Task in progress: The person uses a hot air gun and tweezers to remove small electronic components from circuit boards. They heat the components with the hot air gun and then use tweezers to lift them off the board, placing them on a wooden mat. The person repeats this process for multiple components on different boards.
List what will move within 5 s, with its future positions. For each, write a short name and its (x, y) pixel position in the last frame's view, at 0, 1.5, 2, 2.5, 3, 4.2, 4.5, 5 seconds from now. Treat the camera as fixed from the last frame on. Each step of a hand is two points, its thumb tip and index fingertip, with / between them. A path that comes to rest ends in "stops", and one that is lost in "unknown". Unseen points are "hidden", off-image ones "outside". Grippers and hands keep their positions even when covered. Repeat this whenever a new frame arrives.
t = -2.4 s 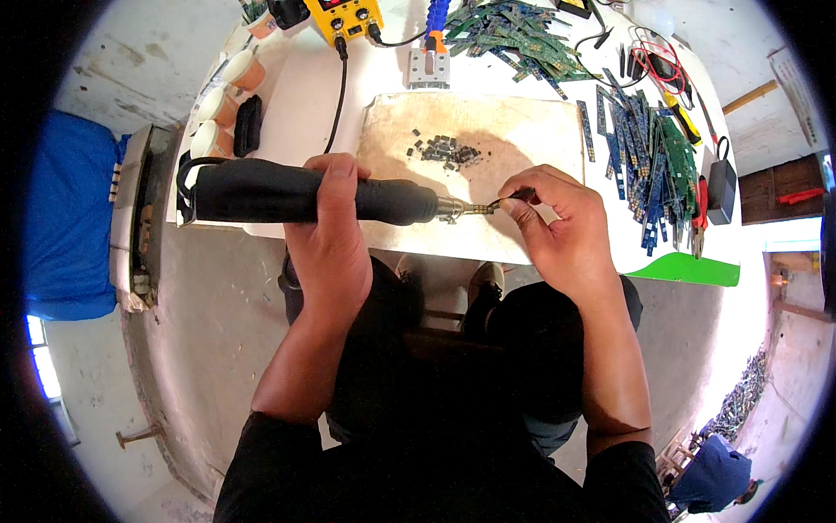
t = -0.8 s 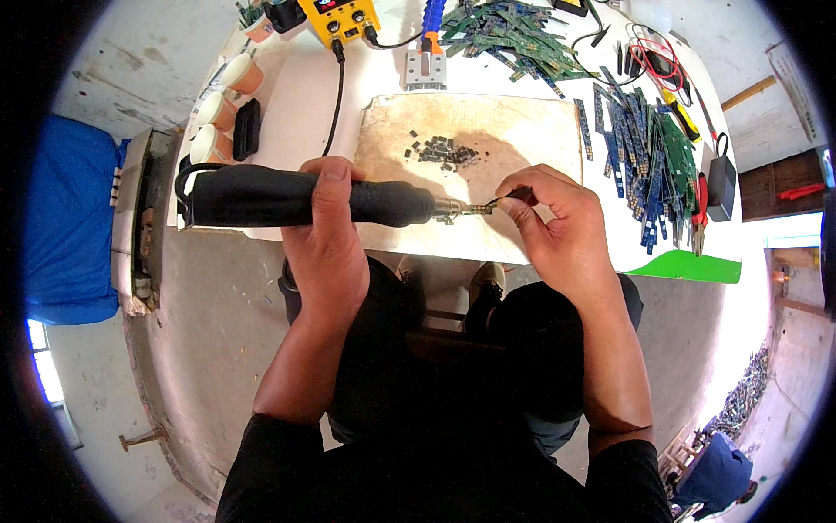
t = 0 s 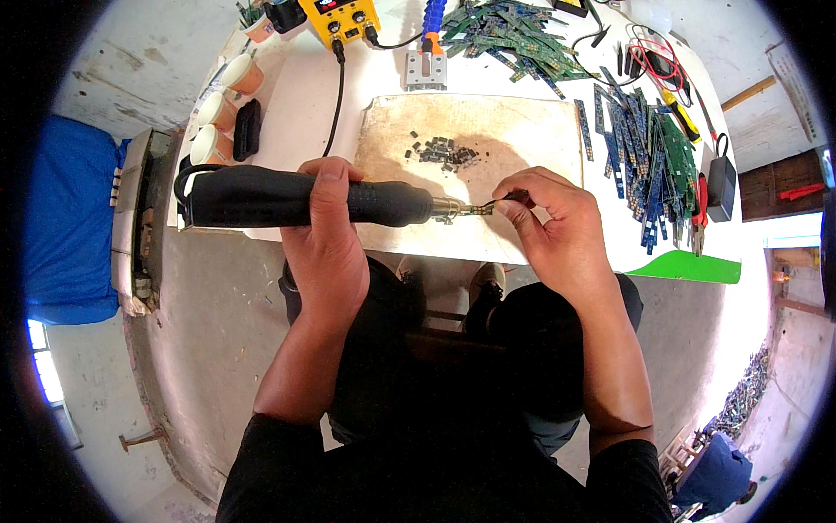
black hot air gun: (316, 199) (321, 198) (333, 196) stops
black curved tweezers: (509, 199) (562, 168) (529, 196) stops
left hand: (326, 168)/(346, 175) (323, 167)/(343, 173) (342, 166)/(358, 169) (349, 166)/(360, 166) stops
right hand: (507, 208)/(506, 196) (569, 173)/(568, 165) (532, 204)/(530, 193) stops

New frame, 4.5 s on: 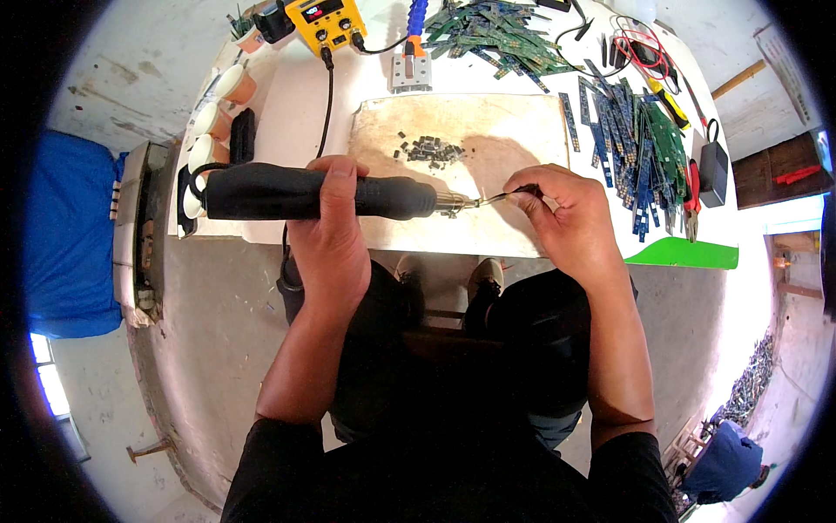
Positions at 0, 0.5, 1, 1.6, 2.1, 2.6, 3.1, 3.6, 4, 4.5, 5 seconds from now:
black hot air gun: (328, 194) (327, 194) (326, 196) (324, 196) (326, 195) (325, 194) (324, 195) (323, 196) (322, 196) (317, 199) (291, 205)
black curved tweezers: (511, 192) (510, 192) (510, 194) (510, 192) (510, 190) (511, 190) (513, 189) (514, 189) (517, 186) (517, 183) (489, 155)
left hand: (337, 167)/(349, 166) (338, 168)/(348, 167) (338, 165)/(348, 162) (335, 169)/(349, 167) (333, 169)/(347, 165) (336, 166)/(345, 161) (329, 169)/(343, 169) (330, 168)/(344, 168) (329, 164)/(344, 165) (312, 170)/(334, 171) (261, 181)/(286, 175)
right hand: (522, 201)/(514, 186) (521, 200)/(515, 186) (520, 201)/(514, 186) (519, 199)/(517, 188) (521, 199)/(516, 183) (519, 195)/(518, 184) (520, 195)/(519, 184) (521, 195)/(518, 183) (525, 194)/(520, 182) (526, 187)/(522, 177) (491, 164)/(491, 149)

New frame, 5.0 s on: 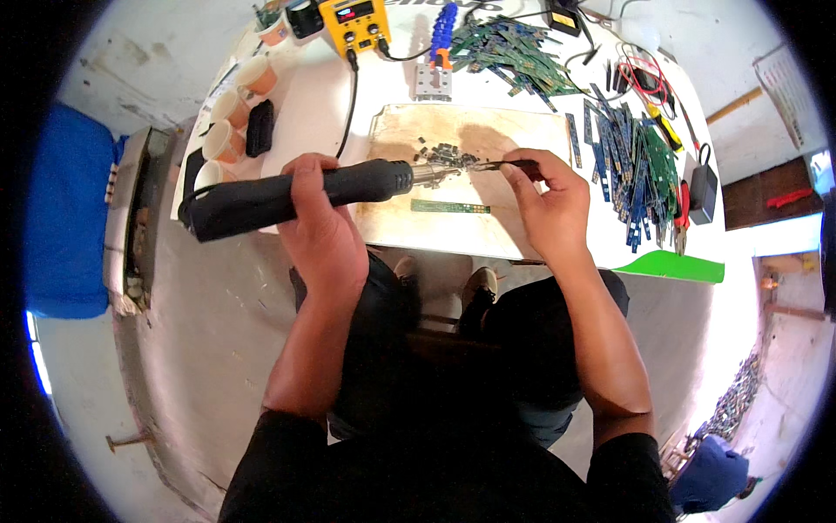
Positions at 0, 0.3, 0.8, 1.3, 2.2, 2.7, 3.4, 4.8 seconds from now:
black hot air gun: (320, 191) (309, 187) (309, 176) (311, 164) (318, 179) (329, 186) (313, 190) (288, 221)
black curved tweezers: (504, 163) (480, 203) (461, 221) (499, 211) (589, 38) (706, 176) (639, 219) (567, 200)
narrow green circuit board strip: (451, 207) (443, 204) (443, 200) (473, 191) hidden hidden hidden hidden
left hand: (294, 164)/(317, 162) (312, 159)/(326, 158) (308, 145)/(313, 145) (305, 135)/(322, 139) (324, 152)/(328, 152) (285, 164)/(322, 161) (301, 163)/(327, 164) (292, 188)/(309, 199)
right hand: (506, 172)/(507, 159) (473, 213)/(473, 200) (459, 225)/(455, 217) (499, 216)/(501, 208) (589, 41)/(594, 36) (712, 169)/(703, 170) (626, 221)/(638, 228) (600, 200)/(573, 190)

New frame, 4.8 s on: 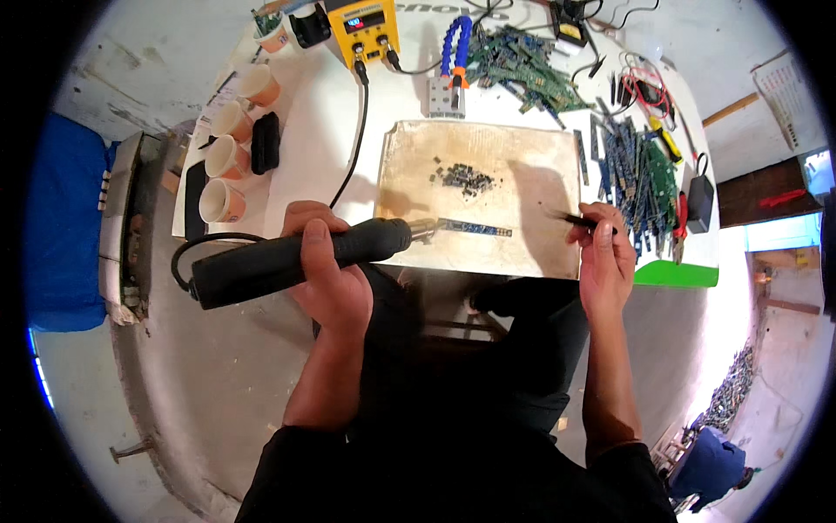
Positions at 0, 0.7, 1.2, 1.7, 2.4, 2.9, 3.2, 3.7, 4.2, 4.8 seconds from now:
black hot air gun: (313, 256) (335, 251) (338, 251) (347, 249) (340, 247) stops
black curved tweezers: (577, 221) (547, 211) (548, 218) stops
left hand: (316, 223)/(332, 232) (347, 226)/(353, 227) (354, 227)/(356, 227) (361, 229)/(365, 224) (354, 220)/(356, 218) (351, 217)/(353, 217) (351, 216)/(353, 219) (352, 217)/(355, 220) (348, 220)/(351, 222) (356, 218)/(357, 220)
right hand: (608, 222)/(582, 211) (559, 217)/(557, 208) (561, 222)/(558, 213) stops

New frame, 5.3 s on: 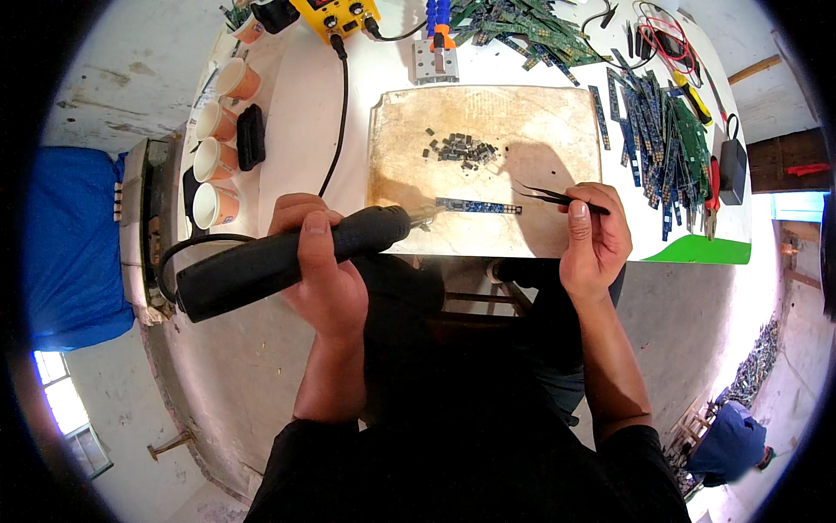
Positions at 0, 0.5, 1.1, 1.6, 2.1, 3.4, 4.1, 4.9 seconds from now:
black curved tweezers: (562, 199) (562, 199) (560, 195) (511, 193) (484, 193) (476, 188) (471, 191) (471, 193)
right hand: (574, 202)/(572, 192) (574, 202)/(571, 193) (565, 201)/(567, 191) (512, 201)/(513, 187) (489, 202)/(488, 190) (485, 193)/(481, 185) (482, 199)/(477, 190) (482, 203)/(472, 191)

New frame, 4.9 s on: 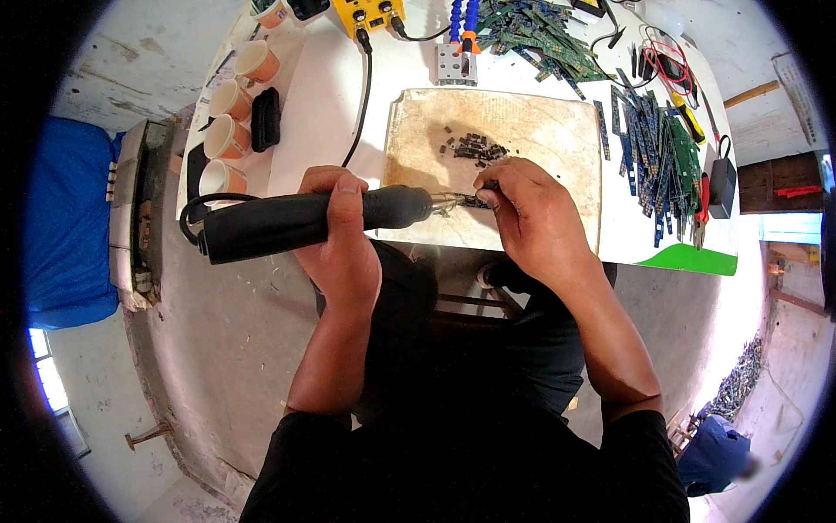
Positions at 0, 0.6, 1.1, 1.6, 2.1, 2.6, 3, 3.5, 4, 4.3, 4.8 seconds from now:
black curved tweezers: (486, 188) (484, 189) (485, 190) (486, 190) (494, 177) (502, 168) (500, 192) (498, 196) (496, 198) stops
right hand: (495, 198)/(487, 185) (492, 200)/(487, 186) (495, 196)/(486, 187) (493, 199)/(487, 186) (503, 184)/(499, 173) (509, 172)/(509, 162) (502, 199)/(502, 190) (498, 204)/(497, 197) (497, 202)/(494, 196) (495, 208)/(492, 201) (494, 208)/(491, 200)

